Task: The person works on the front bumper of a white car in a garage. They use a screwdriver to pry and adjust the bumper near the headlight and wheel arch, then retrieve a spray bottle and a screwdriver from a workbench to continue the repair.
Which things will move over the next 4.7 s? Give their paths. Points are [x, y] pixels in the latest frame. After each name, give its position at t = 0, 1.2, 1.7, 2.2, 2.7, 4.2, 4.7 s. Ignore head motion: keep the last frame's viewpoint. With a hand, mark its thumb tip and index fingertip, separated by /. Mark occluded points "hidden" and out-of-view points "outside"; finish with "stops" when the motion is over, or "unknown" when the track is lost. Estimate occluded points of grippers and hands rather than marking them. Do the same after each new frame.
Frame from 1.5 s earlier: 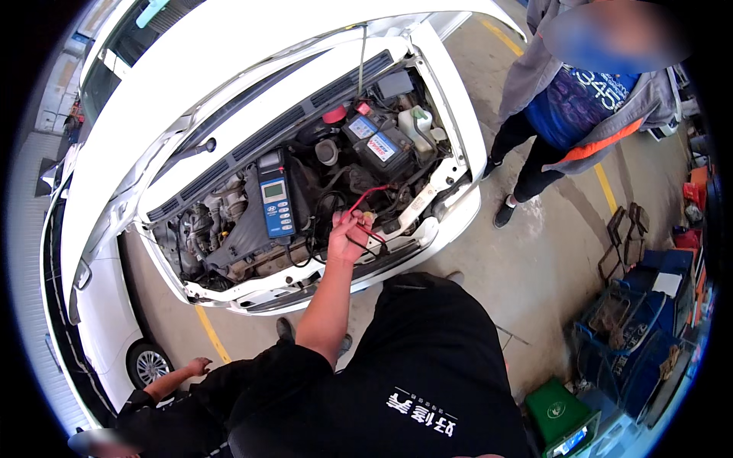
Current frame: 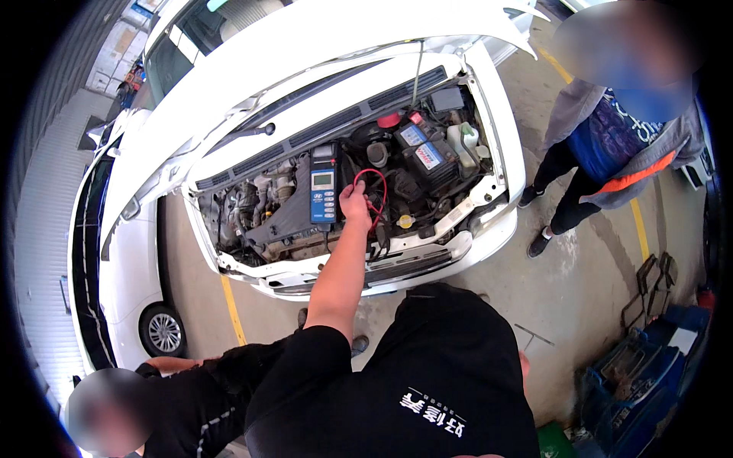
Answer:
blue battery tester with red and black leads: [324, 192] [347, 184] [332, 191] [318, 212] [321, 254] [480, 445] outside
metal T-handle socket wrench: [529, 342] [537, 356] [502, 379] [484, 402] [447, 427] outside outside
left hand: [361, 181]/[358, 186] [334, 194]/[316, 182] [341, 200]/[336, 190] [320, 194]/[325, 201] [309, 233]/[328, 247] [489, 443]/[477, 444] [479, 455]/outside
right hand: [519, 348]/[512, 356] [521, 355]/[519, 355] [492, 384]/[485, 385] [476, 400]/[465, 401] [443, 421]/[435, 419] outside outside

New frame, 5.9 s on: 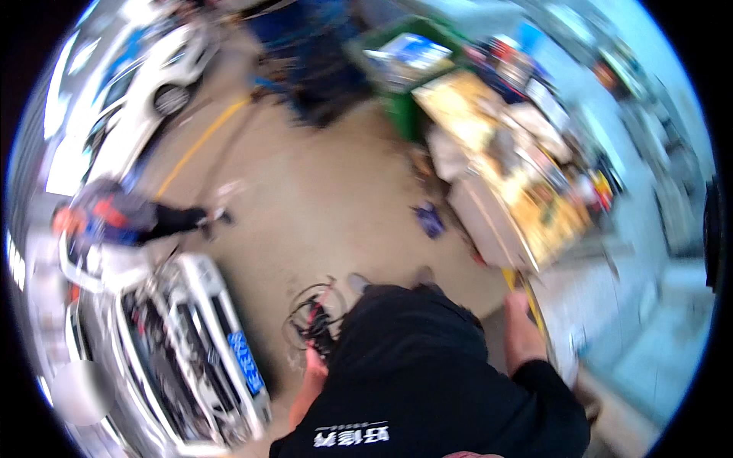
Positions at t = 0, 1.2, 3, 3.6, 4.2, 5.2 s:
blue battery tester with red and black leads: [318, 326] [319, 284] [455, 226] stops
metal T-handle socket wrench: hidden [479, 318] [507, 334] [505, 296] [475, 242] [472, 262]
left hand: [310, 338]/[322, 337] [310, 281]/[317, 295] [486, 259]/[472, 255] [336, 270]/[337, 271] [331, 312]/[331, 312] [343, 303]/[343, 304]
right hand: [508, 291]/[509, 292] [472, 329]/[470, 331] [505, 352]/[500, 352] [504, 311]/[504, 310] [478, 246]/[478, 247] [482, 278]/[483, 279]

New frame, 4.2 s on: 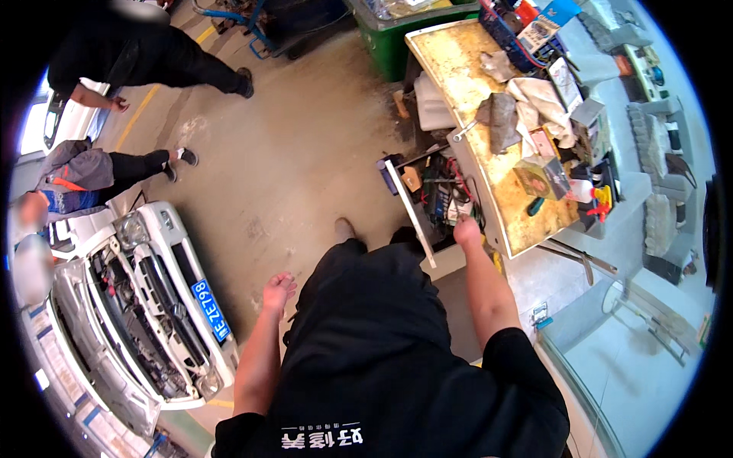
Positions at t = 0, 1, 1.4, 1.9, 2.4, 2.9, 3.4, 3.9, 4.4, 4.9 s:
metal T-handle socket wrench: [456, 212] [448, 235] [438, 235] [438, 220] [446, 203] [380, 166] [262, 184] [232, 222] [211, 227] [189, 244]
left hand: [290, 278]/[291, 276] [304, 266]/[305, 264] [300, 281]/[302, 280] [323, 269]/[325, 269] [351, 255]/[352, 254] [329, 276]/[331, 274] [302, 309]/[305, 306] [327, 326]/[330, 323] [289, 330]/[291, 328] [190, 305]/[196, 301]
right hand: [458, 218]/[458, 217] [457, 255]/[458, 256] [453, 250]/[448, 253] [448, 240]/[447, 246] [454, 215]/[458, 219] [365, 162]/[367, 162] [262, 186]/[269, 186] [221, 226]/[231, 225] [213, 228]/[219, 223] [189, 246]/[195, 241]

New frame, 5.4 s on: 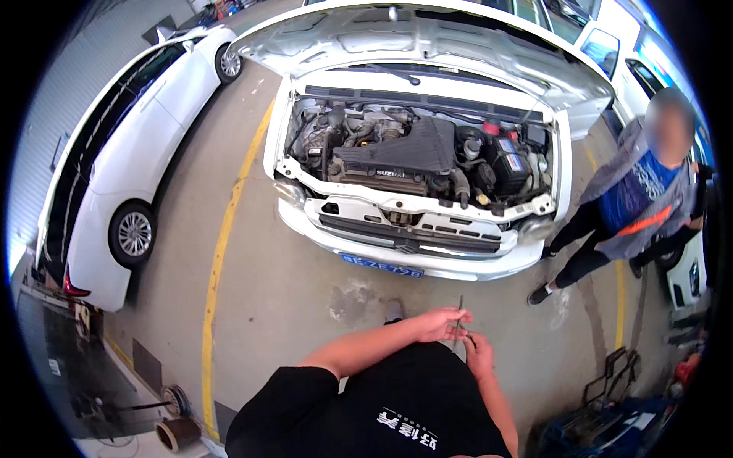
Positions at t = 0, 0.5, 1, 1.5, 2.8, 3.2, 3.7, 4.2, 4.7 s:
metal T-handle socket wrench: [460, 329] [397, 277] [358, 327] [390, 297] stops
left hand: [460, 309]/[468, 317] [382, 256]/[385, 259] [351, 314]/[356, 316] [383, 288]/[388, 293] [407, 303]/[406, 305] [429, 297]/[430, 303] [400, 301]/[397, 306] stops
right hand: [466, 337]/[466, 335] [489, 262]/[494, 258] [528, 178]/[534, 179] [528, 177]/[530, 178] [506, 233]/[506, 235] [503, 298]/[500, 298] [493, 264]/[493, 269] [500, 266]/[500, 270] [516, 192]/[516, 187]

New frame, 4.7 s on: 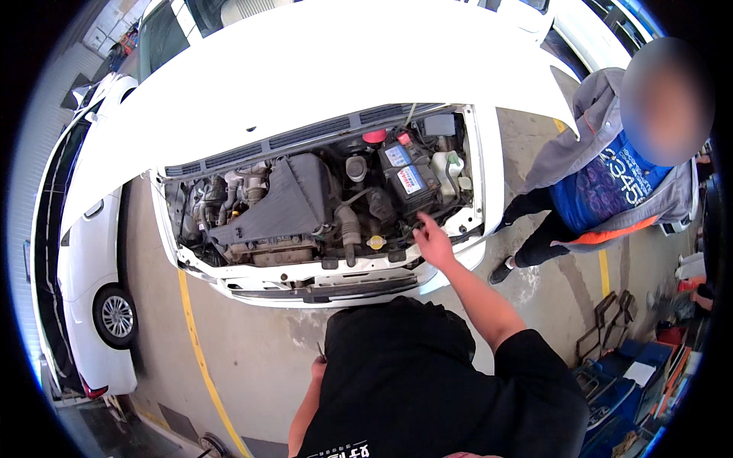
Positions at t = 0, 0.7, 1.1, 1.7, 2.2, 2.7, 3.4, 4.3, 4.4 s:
metal T-handle socket wrench: [321, 353] [320, 353] [320, 352] [331, 354] [348, 364] [443, 378] [470, 383] [421, 362] [418, 363]
left hand: [329, 355]/[327, 359] [330, 358]/[326, 358] [334, 359]/[326, 357] [338, 368]/[339, 360] [340, 370]/[343, 367] [435, 386]/[434, 382] [476, 385]/[484, 368] [413, 347]/[412, 334] [407, 349]/[408, 336]
right hand: [417, 231]/[419, 220] [428, 308]/[425, 304] [435, 324]/[437, 321] [421, 353]/[423, 344] [422, 379]/[427, 367] [460, 391]/[472, 372] [482, 405]/[488, 401] [499, 388]/[491, 387] [496, 392]/[489, 391]

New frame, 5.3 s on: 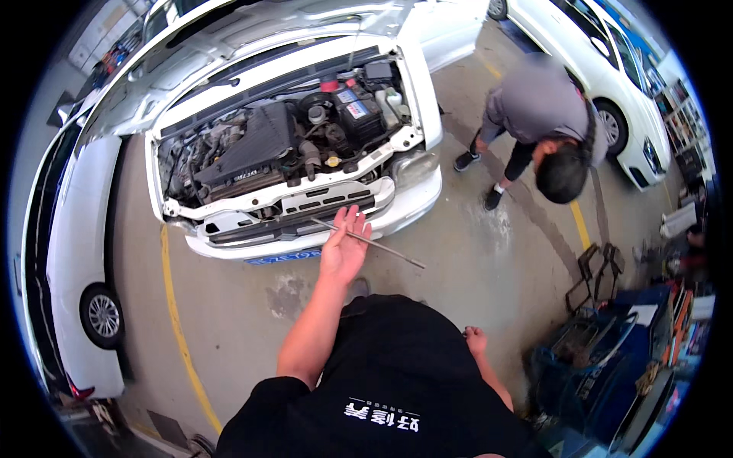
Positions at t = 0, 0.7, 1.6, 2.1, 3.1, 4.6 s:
metal T-handle socket wrench: [369, 242] [364, 234] [380, 237] [422, 229] [526, 316] [515, 298]
left hand: [341, 221]/[344, 207] [343, 205]/[349, 194] [370, 221]/[368, 213] [410, 214]/[410, 214] [527, 315]/[524, 304] [506, 285]/[504, 277]
right hand: [467, 327]/[465, 328] [466, 342]/[463, 342] [497, 347]/[493, 348] [539, 322]/[535, 322] [561, 327]/[558, 328] [557, 315]/[553, 317]

